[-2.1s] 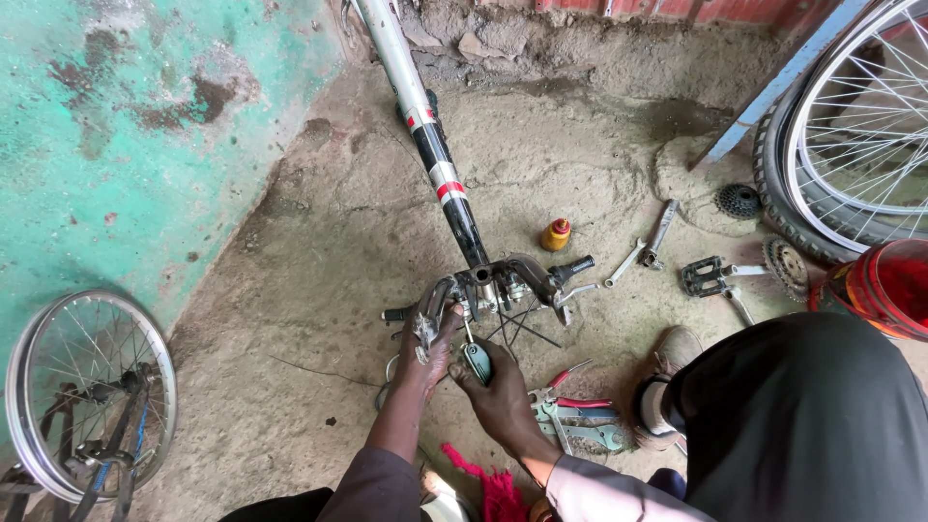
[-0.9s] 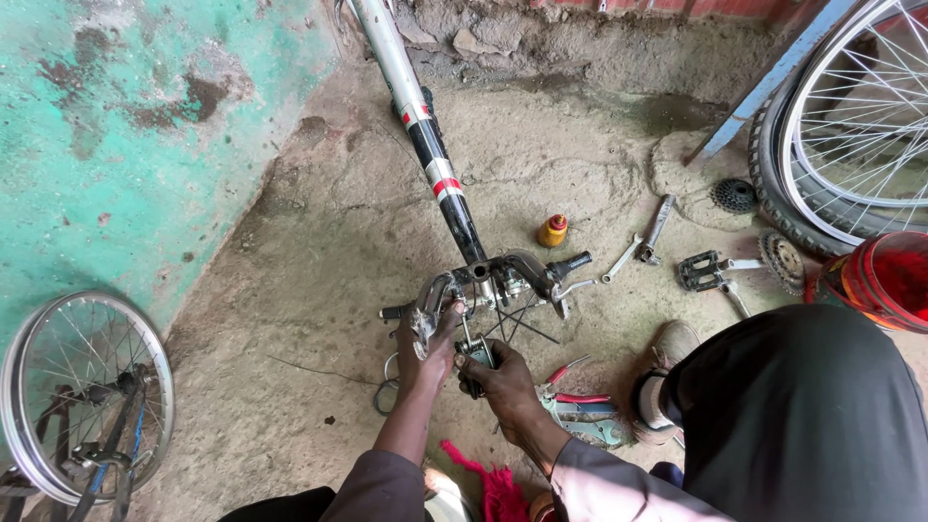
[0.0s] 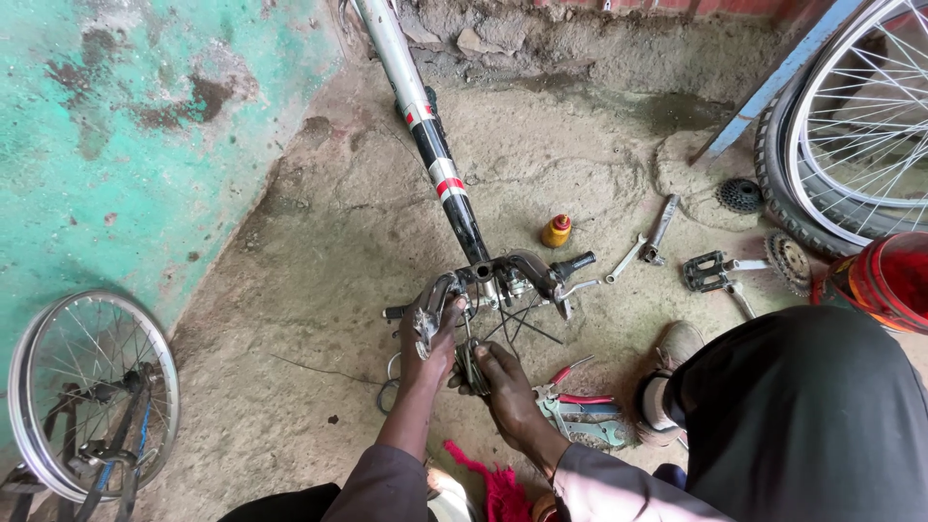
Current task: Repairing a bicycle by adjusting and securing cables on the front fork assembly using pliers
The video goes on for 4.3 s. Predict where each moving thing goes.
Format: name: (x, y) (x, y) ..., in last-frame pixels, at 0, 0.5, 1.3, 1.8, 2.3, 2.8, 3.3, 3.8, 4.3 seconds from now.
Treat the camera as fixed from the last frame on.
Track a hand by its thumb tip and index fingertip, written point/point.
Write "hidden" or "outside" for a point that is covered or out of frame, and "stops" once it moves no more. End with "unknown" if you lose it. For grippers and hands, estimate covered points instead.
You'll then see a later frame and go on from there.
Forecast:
left hand: (459, 303)/(440, 279) (460, 303)/(441, 290) (454, 312)/(438, 307) (470, 309)/(460, 319) (466, 310)/(463, 312) (447, 332)/(456, 333) (464, 344)/(473, 323) (481, 331)/(461, 326) (441, 326)/(447, 327)
right hand: (481, 350)/(466, 353) (478, 346)/(469, 349) (460, 356)/(476, 344) (480, 345)/(465, 360) (480, 348)/(468, 347) (457, 352)/(454, 346) (493, 330)/(470, 339) (478, 344)/(471, 342) (483, 349)/(461, 348)

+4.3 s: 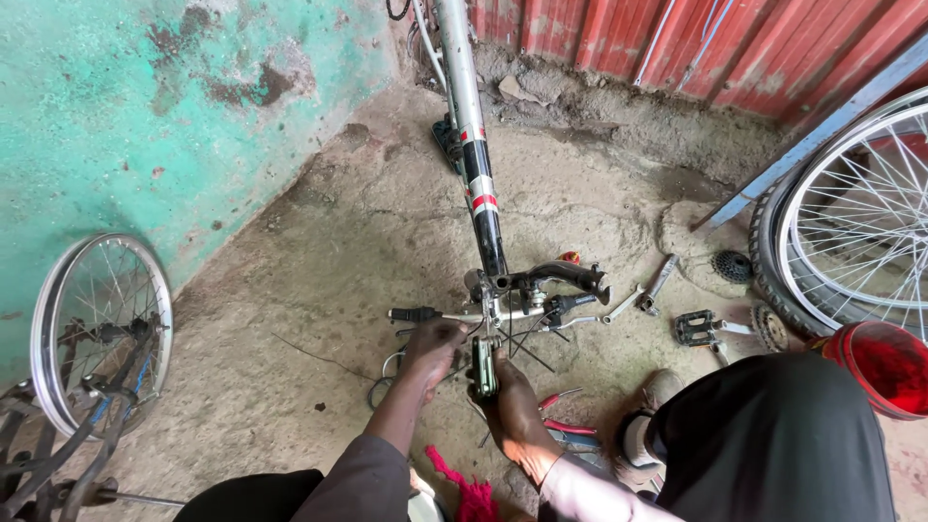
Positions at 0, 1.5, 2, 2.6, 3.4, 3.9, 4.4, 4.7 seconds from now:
folding hex key multi-tool: (484, 367) (498, 361) (488, 364) (485, 359) (488, 357) (479, 375) (490, 392) (528, 367)
left hand: (465, 331)/(469, 333) (490, 331)/(477, 340) (472, 330)/(476, 336) (464, 324)/(461, 330) (448, 320)/(453, 313) (469, 326)/(472, 314) (492, 350)/(483, 368) (530, 341)/(520, 351)
right hand: (502, 358)/(480, 355) (483, 362)/(492, 354) (508, 346)/(473, 350) (466, 373)/(492, 348) (474, 354)/(491, 343) (485, 348)/(472, 363) (476, 385)/(476, 376) (516, 371)/(527, 357)

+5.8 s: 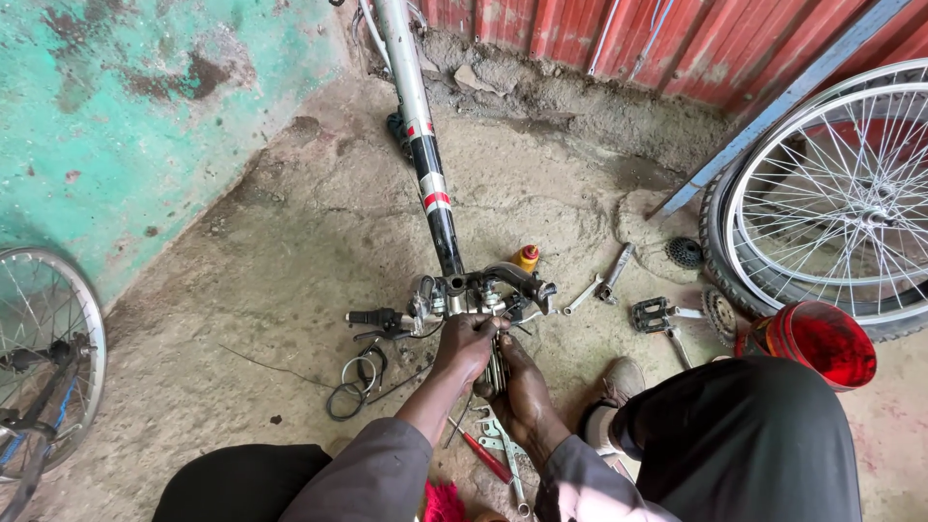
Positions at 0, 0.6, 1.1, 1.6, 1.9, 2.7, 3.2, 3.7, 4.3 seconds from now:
folding hex key multi-tool: (496, 365) (504, 360) (499, 355) (499, 353) (503, 358) (519, 345) (512, 357) (495, 368) (499, 369)
left hand: (495, 324)/(503, 325) (494, 319)/(500, 327) (486, 316)/(486, 339) (502, 334)/(492, 328) (494, 339)/(488, 328) (483, 311)/(489, 333) (498, 332)/(500, 335) (490, 324)/(490, 327) (498, 325)/(494, 328)
right hand: (506, 339)/(483, 334) (513, 337)/(492, 338) (492, 345)/(493, 336) (492, 359)/(512, 332) (538, 343)/(497, 361) (507, 354)/(533, 341) (508, 361)/(503, 353) (508, 345)/(485, 349) (514, 345)/(495, 346)

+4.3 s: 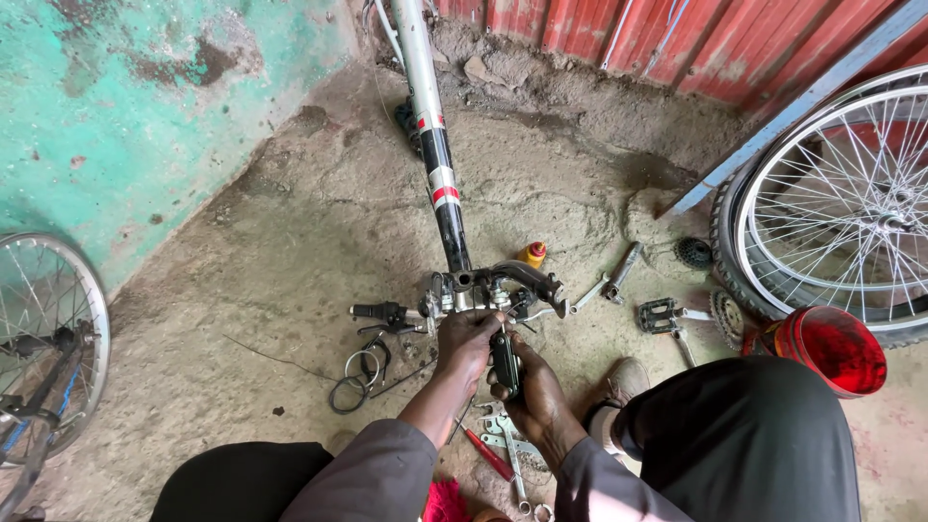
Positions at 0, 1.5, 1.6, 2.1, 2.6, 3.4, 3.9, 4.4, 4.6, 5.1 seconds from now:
folding hex key multi-tool: (505, 364) (513, 355) (513, 352) (515, 361) (531, 439) (524, 361) (516, 366) (525, 367) (516, 363) (515, 352)
left hand: (504, 320)/(500, 323) (508, 331)/(499, 322) (503, 333)/(496, 328) (500, 335)/(503, 345) (536, 440)/(512, 416) (517, 330)/(518, 350) (508, 338)/(503, 354) (517, 341)/(498, 332) (509, 337)/(507, 333) (505, 322)/(492, 338)
right hand: (519, 341)/(500, 341) (522, 345)/(520, 342) (522, 345)/(514, 344) (524, 345)/(509, 349) (546, 368)/(525, 368) (517, 331)/(507, 335) (509, 360)/(502, 354) (514, 378)/(524, 344) (530, 342)/(524, 350) (510, 362)/(506, 348)

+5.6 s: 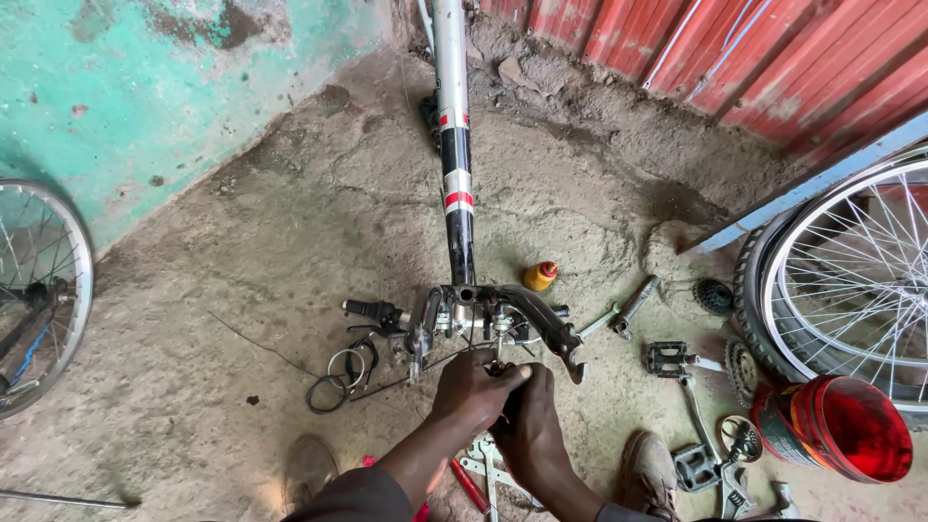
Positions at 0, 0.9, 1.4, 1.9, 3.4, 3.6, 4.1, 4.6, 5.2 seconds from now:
folding hex key multi-tool: (508, 394) (519, 387) (515, 396) (522, 398) (520, 386) (513, 400) (525, 414) (541, 402) (545, 394)
left hand: (527, 377)/(489, 360) (508, 354)/(498, 370) (501, 379)/(506, 359) (523, 360)/(503, 359) (516, 357)/(511, 362) (505, 350)/(502, 350) (504, 344)/(504, 347) (502, 344)/(502, 344) (505, 343)/(510, 350)
right hand: (495, 394)/(512, 380) (503, 408)/(527, 390) (542, 385)/(523, 392) (505, 411)/(519, 392) (503, 401)/(509, 364) (501, 400)/(490, 384) (510, 413)/(506, 407) (528, 400)/(516, 395) (531, 378)/(518, 383)

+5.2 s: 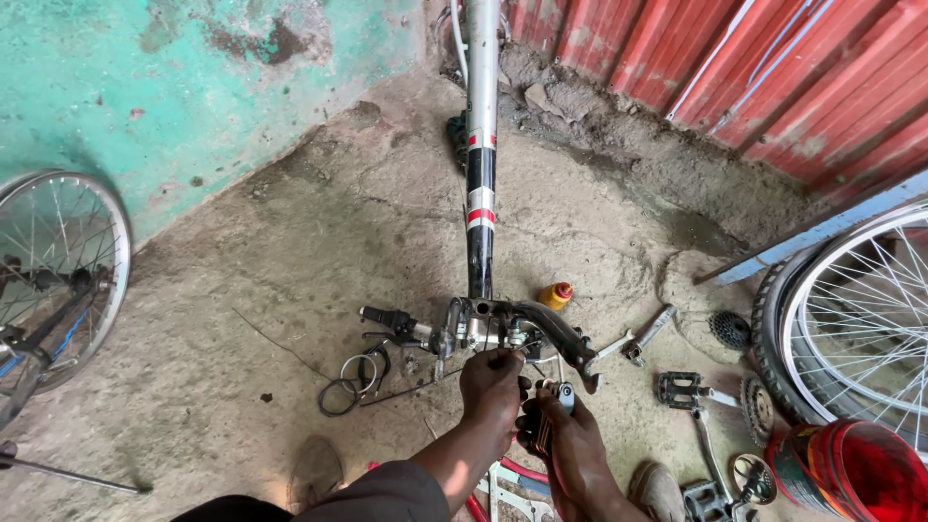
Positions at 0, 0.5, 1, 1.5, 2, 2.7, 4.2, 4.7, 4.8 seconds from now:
folding hex key multi-tool: (557, 410) (559, 400) (566, 395) (567, 395) (567, 395) (563, 400) (558, 406) stops
left hand: (519, 358)/(524, 365) (510, 355)/(522, 371) (499, 353)/(525, 358) (505, 353)/(523, 362) (509, 358)/(526, 365) stops
right hand: (543, 393)/(530, 397) (554, 379)/(538, 378) (561, 367)/(548, 363) (564, 367)/(546, 364) (562, 368)/(543, 369) (555, 370)/(537, 370) (549, 375)/(533, 376) (550, 375)/(534, 381) (550, 375)/(533, 384)

